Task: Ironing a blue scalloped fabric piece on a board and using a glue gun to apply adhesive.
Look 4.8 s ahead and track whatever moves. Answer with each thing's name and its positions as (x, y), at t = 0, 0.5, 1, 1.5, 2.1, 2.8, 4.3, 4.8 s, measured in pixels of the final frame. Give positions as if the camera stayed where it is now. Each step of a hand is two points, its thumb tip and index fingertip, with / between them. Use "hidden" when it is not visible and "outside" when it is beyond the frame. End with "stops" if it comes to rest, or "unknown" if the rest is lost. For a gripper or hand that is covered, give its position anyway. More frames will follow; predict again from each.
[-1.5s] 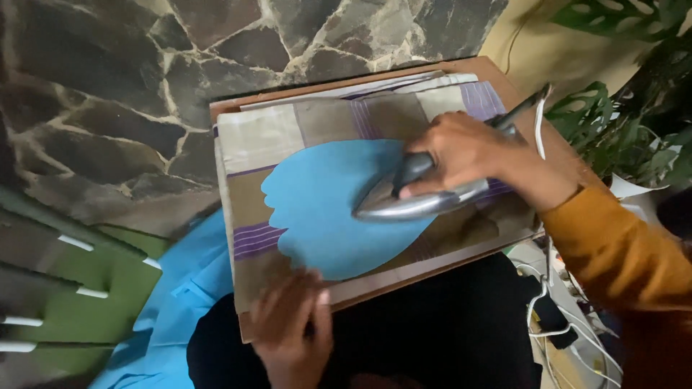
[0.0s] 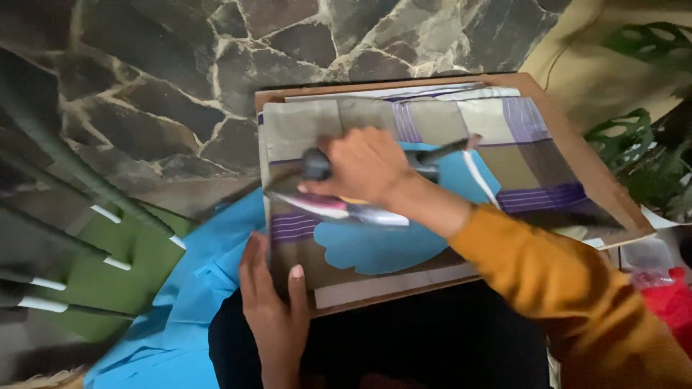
grey electric clothes iron: (351, 194) (362, 202) (437, 251) (411, 217) (376, 171) (477, 160) (429, 212) (396, 200)
left hand: (299, 271)/(265, 241) (294, 275)/(264, 246) (286, 282)/(267, 251) (386, 294)/(381, 274) (399, 294)/(387, 266) (400, 293)/(390, 266) (292, 277)/(265, 248) (297, 277)/(258, 248)
right hand: (305, 187)/(339, 159) (312, 192)/(345, 173) (408, 270)/(422, 231) (374, 214)/(397, 186) (331, 158)/(369, 136) (442, 154)/(469, 135) (400, 217)/(413, 193) (358, 206)/(376, 177)

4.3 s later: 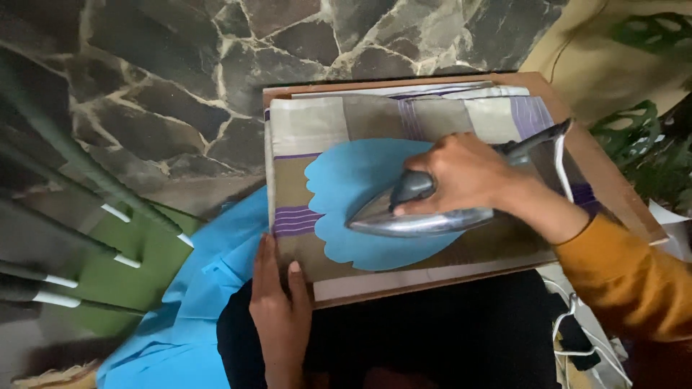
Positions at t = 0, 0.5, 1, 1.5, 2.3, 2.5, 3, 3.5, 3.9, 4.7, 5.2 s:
grey electric clothes iron: (432, 203) (399, 191) (389, 206) (359, 152) (455, 155) (476, 149) (511, 123) (510, 116) (493, 153) (400, 242) (467, 222)
left hand: (297, 269)/(270, 240) (301, 268)/(263, 240) (305, 270)/(265, 243) (313, 273)/(268, 244) (392, 286)/(377, 253) (390, 289)/(377, 257) (391, 294)/(376, 260) (375, 301)/(364, 267) (303, 288)/(288, 267) (256, 280)/(269, 249) (287, 286)/(277, 247)
right hand: (403, 209)/(416, 185) (361, 199)/(379, 169) (354, 214)/(378, 185) (319, 137)/(352, 116) (414, 139)/(459, 134) (439, 135)/(475, 113) (471, 109)/(510, 85) (470, 99)/(505, 66) (463, 139)/(488, 108) (374, 255)/(389, 230) (445, 229)/(444, 195)

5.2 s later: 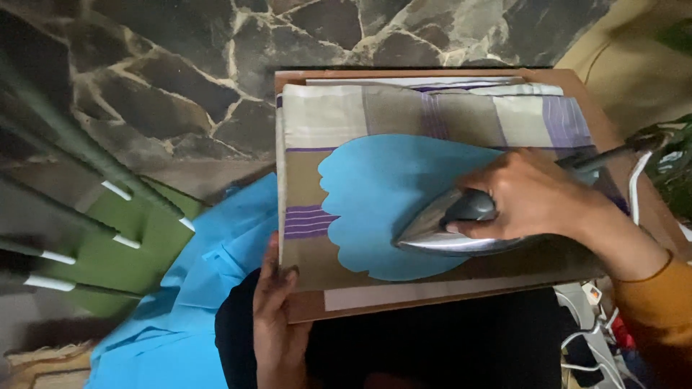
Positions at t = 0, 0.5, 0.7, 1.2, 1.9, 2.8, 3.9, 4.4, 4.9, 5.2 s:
grey electric clothes iron: (487, 221) (416, 248) (458, 221) (414, 218) (439, 181) (432, 157) (422, 221) (453, 127) (515, 112) (531, 113)
right hand: (462, 227)/(463, 192) (403, 273)/(405, 237) (428, 230)/(430, 189) (375, 224)/(399, 200) (404, 176)/(431, 169) (392, 159)/(439, 147) (400, 228)/(410, 196) (416, 112)/(446, 94) (476, 96)/(526, 80) (485, 97)/(526, 75)

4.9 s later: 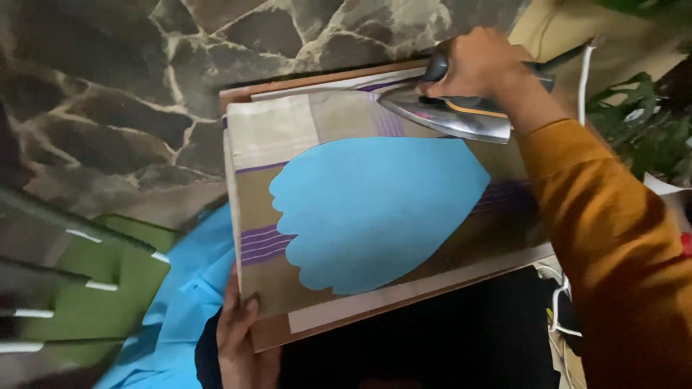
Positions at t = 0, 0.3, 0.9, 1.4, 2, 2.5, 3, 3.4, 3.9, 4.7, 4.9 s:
grey electric clothes iron: (463, 103) (478, 101) (476, 154) (429, 242) (449, 147) (441, 146) (439, 145) (469, 110) (489, 106) stops
left hand: (255, 309)/(250, 257) (259, 310)/(249, 258) (247, 308)/(225, 275) (313, 344)/(284, 308) (387, 310)/(372, 274) (385, 308)/(368, 273) (388, 309)/(372, 276) (392, 307)/(376, 273) (392, 307)/(375, 274) (318, 160)/(302, 136) (328, 161)/(310, 152)
right hand: (423, 91)/(471, 68) (432, 91)/(470, 63) (434, 154)/(470, 125) (407, 266)/(423, 231) (406, 139)/(441, 126) (400, 143)/(432, 116) (404, 139)/(450, 124) (421, 101)/(454, 66) (357, 152)/(340, 132) (338, 163)/(337, 152) (342, 165)/(338, 145)

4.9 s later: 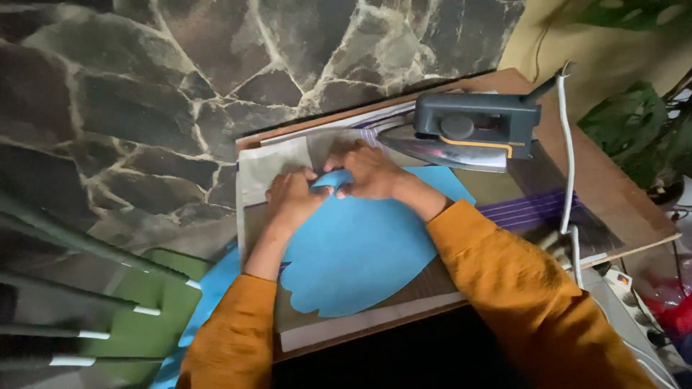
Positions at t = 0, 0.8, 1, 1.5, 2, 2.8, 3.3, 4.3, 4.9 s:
left hand: (328, 191)/(313, 183) (324, 183)/(327, 178) (324, 183)/(328, 178) (326, 181)/(326, 178) (325, 181)/(327, 178) (326, 186)/(325, 179) (323, 183)/(323, 180) (321, 192)/(320, 175) (338, 180)/(340, 177)
right hand: (335, 195)/(332, 178) (341, 174)/(339, 176) (338, 171)/(335, 170) (335, 173)/(331, 171) (337, 174)/(336, 173) (335, 163)/(335, 164) (332, 177)/(336, 176) (386, 201)/(382, 195) (365, 181)/(356, 174)

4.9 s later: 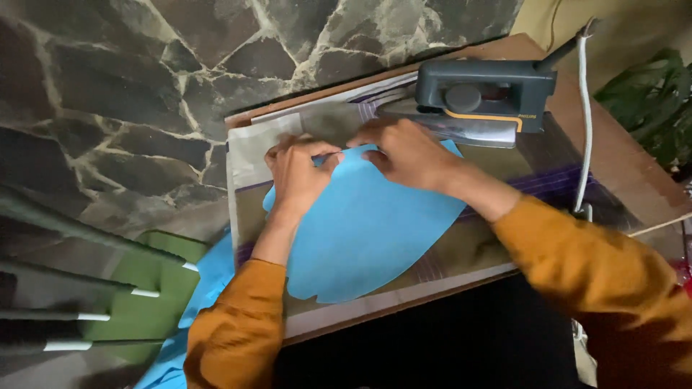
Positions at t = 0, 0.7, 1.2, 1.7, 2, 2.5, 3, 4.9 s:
blue scalloped fabric petal: (362, 218) (363, 220) (364, 218) (366, 220) (368, 217) (371, 203) (307, 187) (309, 306)
left hand: (337, 154)/(340, 151) (334, 155)/(335, 151) (335, 154)/(336, 151) (338, 153)/(338, 149) (335, 152)/(338, 148) (310, 163)/(311, 142) (199, 194)/(196, 174) (276, 368)/(317, 305)
right hand: (366, 155)/(356, 147) (342, 148)/(346, 146) (357, 156)/(365, 160) (348, 151)/(353, 145) (374, 156)/(375, 174) (402, 137)/(401, 121) (447, 167)/(453, 160) unknown

